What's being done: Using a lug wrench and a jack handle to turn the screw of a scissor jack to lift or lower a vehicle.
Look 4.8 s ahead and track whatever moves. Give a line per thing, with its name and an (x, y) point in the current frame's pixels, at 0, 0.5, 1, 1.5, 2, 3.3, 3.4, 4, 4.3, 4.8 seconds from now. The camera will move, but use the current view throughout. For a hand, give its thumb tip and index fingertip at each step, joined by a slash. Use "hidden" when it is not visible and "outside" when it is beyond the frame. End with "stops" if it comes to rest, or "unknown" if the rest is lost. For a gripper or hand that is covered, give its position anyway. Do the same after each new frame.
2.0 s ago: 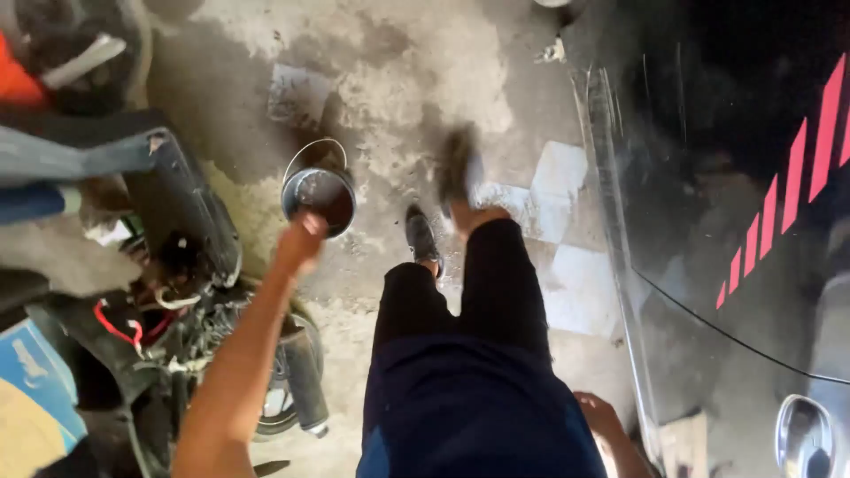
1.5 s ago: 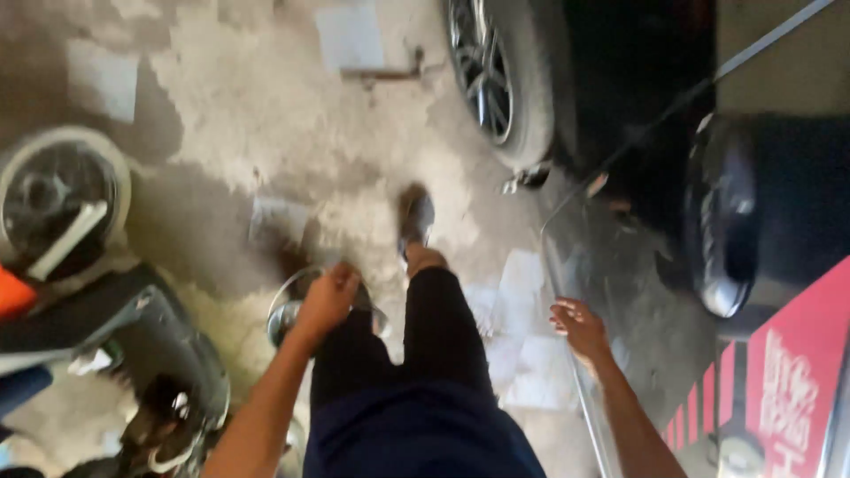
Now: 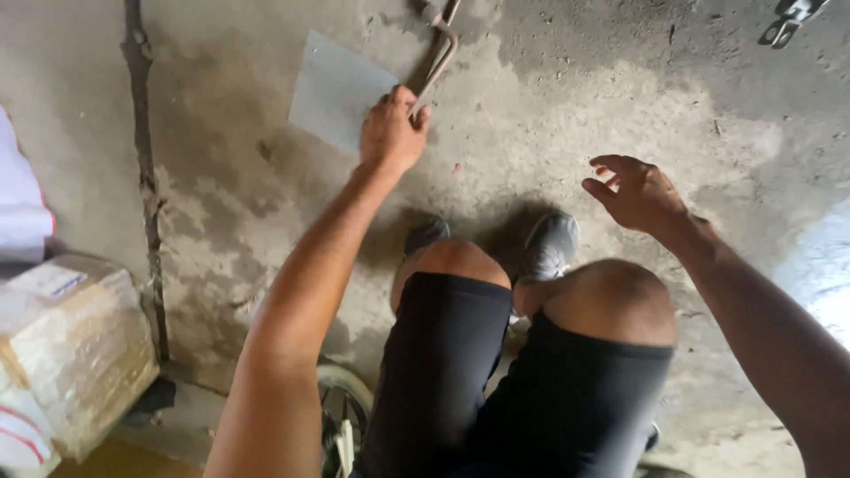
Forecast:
L-shaped lug wrench: (437, 69) (440, 65) (427, 76) (422, 108) (416, 115) (500, 116) (504, 115) (507, 125) (502, 128) (503, 136)
hooked jack handle rod: (441, 37) (441, 37) (441, 37) (436, 56) (439, 59) (677, 147) (675, 144) (677, 132) (670, 101) (661, 148)
left hand: (425, 111)/(412, 106) (437, 105)/(417, 87) (423, 100)/(414, 95) (424, 123)/(415, 120) (420, 121)/(413, 123) (496, 133)/(488, 129) (500, 132)/(492, 128) (501, 144)/(494, 137) (497, 147)/(489, 141) (498, 154)/(490, 148)
right hand: (589, 183)/(592, 165) (467, 144)/(469, 129) (452, 131)/(455, 128) (445, 140)/(423, 112) (452, 121)/(448, 115) (637, 169)/(627, 168) (631, 169)/(623, 167) (624, 168)/(619, 165) (614, 138)/(607, 136) (619, 154)/(613, 158)

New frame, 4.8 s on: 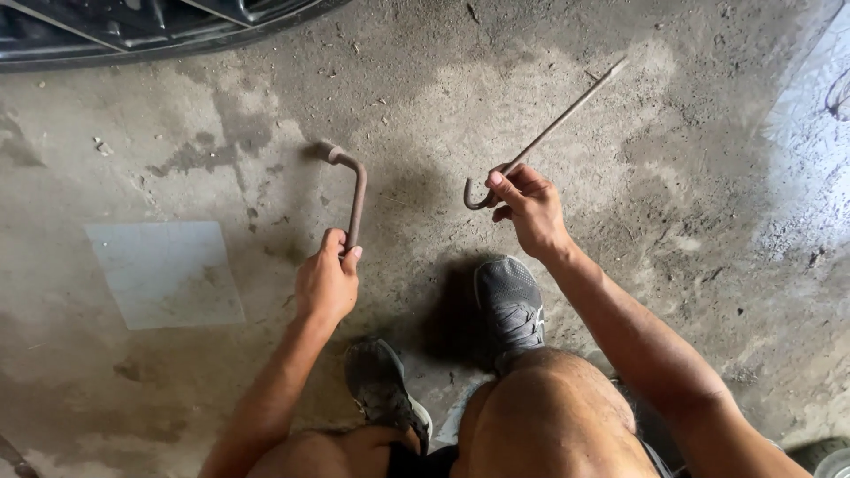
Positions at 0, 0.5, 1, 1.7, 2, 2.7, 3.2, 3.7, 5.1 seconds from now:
hooked jack handle rod: (538, 141) (545, 119) (514, 124) (497, 98) (455, 62) (462, 21) (492, 3) (452, 54) (448, 120)
right hand: (494, 175)/(493, 181) (519, 194)/(525, 181) (526, 155)/(526, 151) (458, 126)/(452, 139) (435, 77)/(426, 92) (455, 22)/(447, 31) outside/(483, 12) (422, 77)/(415, 90) outside

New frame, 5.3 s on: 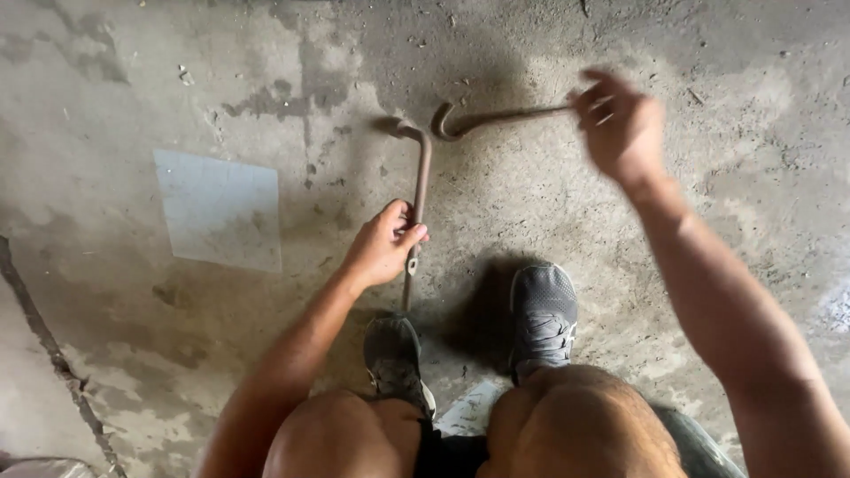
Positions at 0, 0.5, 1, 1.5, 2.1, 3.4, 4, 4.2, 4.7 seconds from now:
L-shaped lug wrench: (418, 206) (386, 204) (404, 203) (401, 205) (418, 209) stops
hooked jack handle rod: (529, 114) (551, 119) (789, 58) (838, 27) (690, 94) (660, 84) (797, 76) (678, 94) outside
left hand: (422, 229)/(418, 226) (388, 226)/(391, 218) (398, 232)/(393, 229) (393, 231)/(388, 229) (412, 235)/(406, 225) (409, 233)/(403, 230) (408, 233)/(401, 230) (414, 236)/(407, 229) (414, 237)/(407, 235)
right hand: (577, 92)/(581, 72) (529, 126)/(529, 124) (759, 32)/(755, 36) (802, 8)/(799, 7) (680, 120)/(674, 110) (649, 90)/(668, 56) (804, 91)/(802, 80) (650, 135)/(655, 111) outside/(561, 2)

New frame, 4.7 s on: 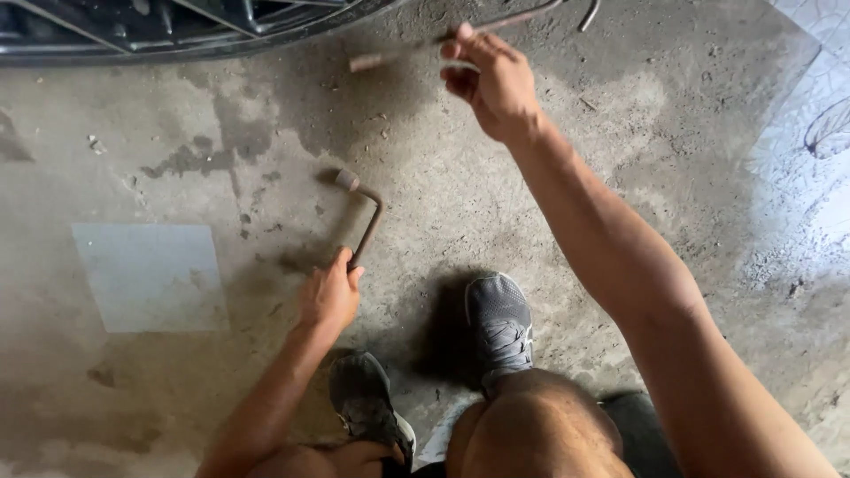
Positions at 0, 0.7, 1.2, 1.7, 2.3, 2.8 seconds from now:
hooked jack handle rod: (471, 31) (477, 62) (504, 77) (619, 82) (461, 99) (441, 52)
right hand: (465, 34)/(445, 40) (476, 68)/(474, 75) (525, 28)/(522, 60) (587, 59)/(596, 77) (442, 120)/(440, 112) (409, 79)/(398, 66)

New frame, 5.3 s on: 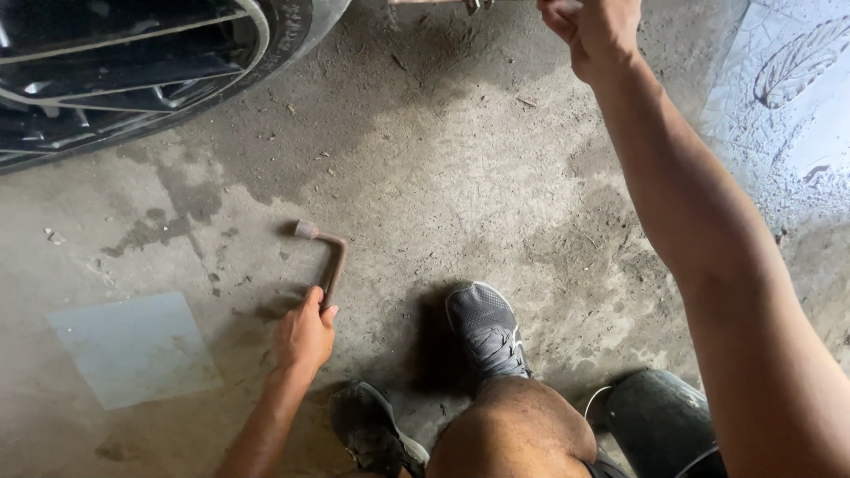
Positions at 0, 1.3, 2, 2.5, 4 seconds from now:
hooked jack handle rod: (518, 3) hidden (546, 177) (514, 234) (435, 109)
right hand: outside outside (539, 115)/(548, 59) (510, 208)/(502, 205) (447, 77)/(433, 82)

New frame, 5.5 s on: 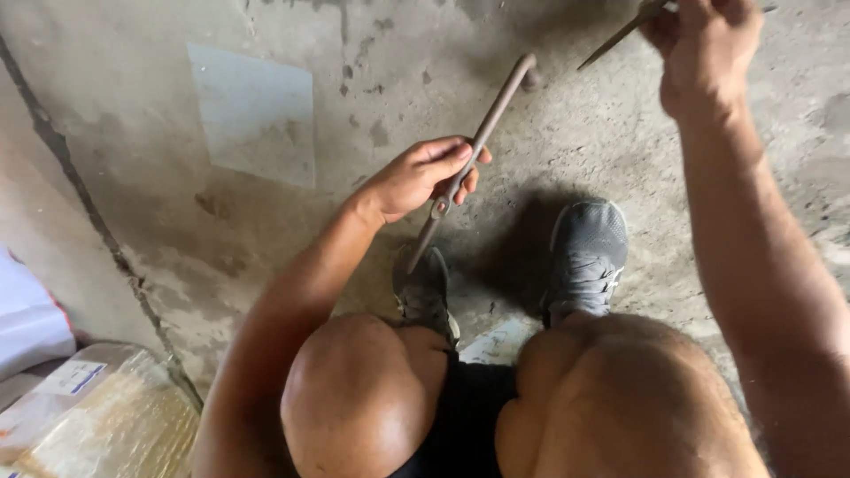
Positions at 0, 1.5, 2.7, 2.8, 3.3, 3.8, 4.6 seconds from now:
L-shaped lug wrench: (471, 157) (590, 28) outside outside outside (668, 42) (545, 121)
left hand: (467, 153)/(489, 162) outside/(592, 14) outside outside outside (577, 7)/(547, 4) (530, 139)/(516, 139)

